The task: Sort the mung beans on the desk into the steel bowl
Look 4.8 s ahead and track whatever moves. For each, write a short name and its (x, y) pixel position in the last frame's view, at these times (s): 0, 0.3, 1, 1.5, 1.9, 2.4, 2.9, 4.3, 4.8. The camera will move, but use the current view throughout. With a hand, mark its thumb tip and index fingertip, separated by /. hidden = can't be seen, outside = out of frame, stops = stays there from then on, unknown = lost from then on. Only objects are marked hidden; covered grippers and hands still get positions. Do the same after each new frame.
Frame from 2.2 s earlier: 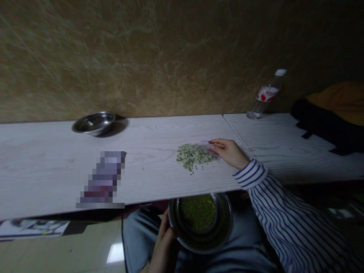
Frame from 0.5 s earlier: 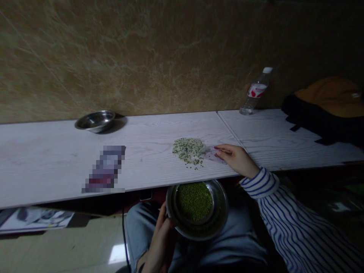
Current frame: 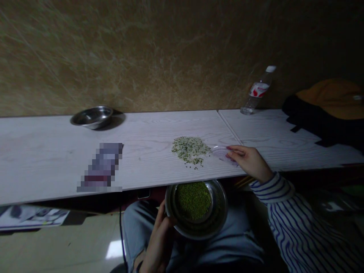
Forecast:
clear plastic protractor: (222, 153) (211, 159) (213, 165) (216, 166) (213, 166) (215, 163) (211, 163) (214, 166) (212, 163)
right hand: (228, 154)/(225, 149) (218, 160)/(214, 155) (222, 165)/(218, 160) (225, 167)/(222, 162) (222, 166)/(219, 161) (222, 163)/(220, 158) (218, 163)/(215, 158) (222, 166)/(218, 160) (220, 163)/(216, 158)

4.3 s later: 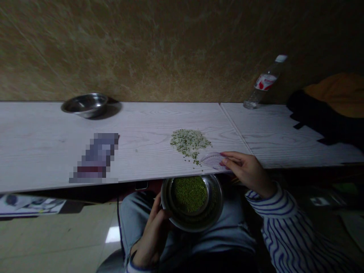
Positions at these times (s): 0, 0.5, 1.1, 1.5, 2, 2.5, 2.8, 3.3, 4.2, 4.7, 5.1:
steel bowl with mung beans: (192, 200) (191, 200) (191, 200) (192, 200) (191, 200) (190, 201) (190, 201) (187, 201) (182, 202) (187, 200) (189, 200)
clear plastic protractor: (214, 160) (212, 157) (209, 159) (210, 160) (211, 157) (211, 156) (208, 156) (202, 156) (197, 154) (201, 159) (193, 166)
left hand: (171, 208)/(165, 186) (171, 208)/(166, 186) (170, 208)/(166, 186) (171, 208)/(166, 187) (170, 208)/(167, 186) (169, 209)/(164, 187) (169, 208)/(165, 187) (167, 209)/(163, 187) (160, 208)/(158, 188) (167, 207)/(163, 186) (168, 209)/(164, 186)
right hand: (223, 161)/(218, 155) (221, 158)/(217, 152) (217, 158)/(213, 153) (217, 160)/(214, 155) (219, 157)/(216, 152) (218, 156)/(215, 151) (215, 157)/(211, 151) (209, 156)/(205, 150) (205, 155)/(199, 149) (211, 160)/(206, 154) (203, 167)/(199, 160)

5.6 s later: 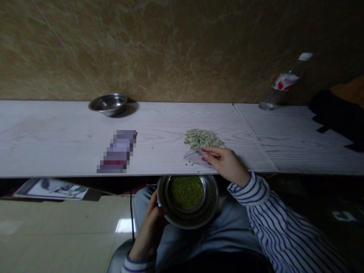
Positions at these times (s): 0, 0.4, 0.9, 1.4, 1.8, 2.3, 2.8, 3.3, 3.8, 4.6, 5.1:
steel bowl with mung beans: (188, 199) (186, 200) (191, 213) (197, 207) (205, 201) (202, 196) (201, 192) (203, 190) stops
clear plastic protractor: (196, 156) (191, 166) (217, 162) (241, 162) (247, 157) (212, 150) (207, 135) (222, 123) (211, 116) (199, 128) (201, 134)
left hand: (166, 205)/(164, 183) (164, 206)/(161, 183) (171, 220)/(167, 195) (177, 216)/(172, 194) (186, 205)/(181, 188) (186, 196)/(178, 183) (183, 186)/(174, 178) (187, 186)/(178, 174) unknown
right hand: (204, 155)/(198, 149) (200, 165)/(192, 159) (227, 163)/(222, 157) (251, 164)/(248, 157) (258, 159)/(254, 153) (220, 149)/(212, 146) (215, 133)/(208, 131) (225, 123)/(223, 120) (215, 116)/(212, 113) (205, 125)/(200, 124) (207, 133)/(200, 131)

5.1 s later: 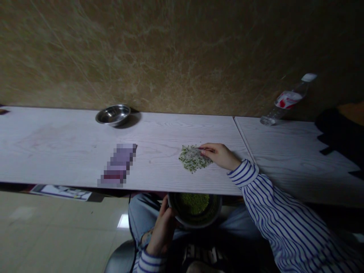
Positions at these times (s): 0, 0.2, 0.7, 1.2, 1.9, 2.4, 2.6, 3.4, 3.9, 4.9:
clear plastic protractor: (196, 152) (195, 156) (204, 164) (211, 167) (221, 166) (222, 172) (220, 177) (218, 177) (212, 180) (201, 175)
left hand: (177, 208)/(174, 192) (177, 207)/(175, 191) (178, 209)/(175, 193) (179, 211)/(178, 196) stops
right hand: (202, 152)/(196, 149) (203, 155)/(197, 152) (212, 162)/(206, 158) (219, 167)/(213, 163) (229, 166)/(225, 161) (231, 172)/(227, 167) (231, 177)/(226, 172) (228, 177)/(223, 172) (222, 179)/(216, 174) (208, 175)/(202, 170)

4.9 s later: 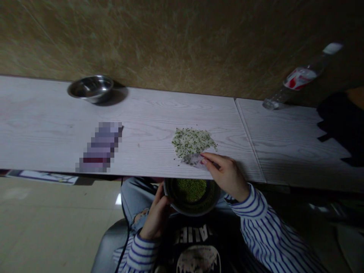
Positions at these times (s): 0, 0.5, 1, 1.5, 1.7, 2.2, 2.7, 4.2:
clear plastic protractor: (196, 160) (219, 151) (213, 158) (207, 163) (213, 165) (210, 167) (209, 163) (202, 164)
right hand: (204, 160)/(197, 155) (227, 152)/(223, 146) (224, 159)/(220, 154) (218, 163)/(213, 158) (223, 165)/(219, 160) (221, 167)/(216, 162) (219, 164)/(214, 158) (213, 164)/(209, 158)

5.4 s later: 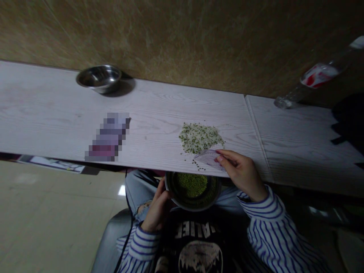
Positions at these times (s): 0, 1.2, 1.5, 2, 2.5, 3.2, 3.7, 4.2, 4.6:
steel bowl with mung beans: (193, 190) (188, 189) (188, 188) (186, 189) (185, 189) (183, 188) (176, 187) (179, 190) (184, 190)
clear plastic protractor: (208, 158) (196, 154) (192, 148) (191, 148) (194, 145) (188, 148) (154, 145) (158, 161) (171, 174)
pile of mung beans and rice: (200, 137) (199, 137) (198, 136) (196, 137) (195, 136) (194, 137) stops
left hand: (173, 193)/(172, 175) (169, 192)/(166, 173) (168, 193)/(165, 173) (166, 194)/(164, 173) (165, 194)/(163, 174) (163, 193)/(162, 174) (155, 194)/(154, 174) (157, 196)/(158, 176) (161, 196)/(162, 174)
right hand: (218, 158)/(214, 152) (205, 153)/(199, 148) (202, 148)/(196, 142) (202, 148)/(195, 142) (203, 144)/(197, 138) (198, 147)/(192, 141) (162, 142)/(155, 141) (165, 155)/(158, 156) (180, 165)/(173, 166)

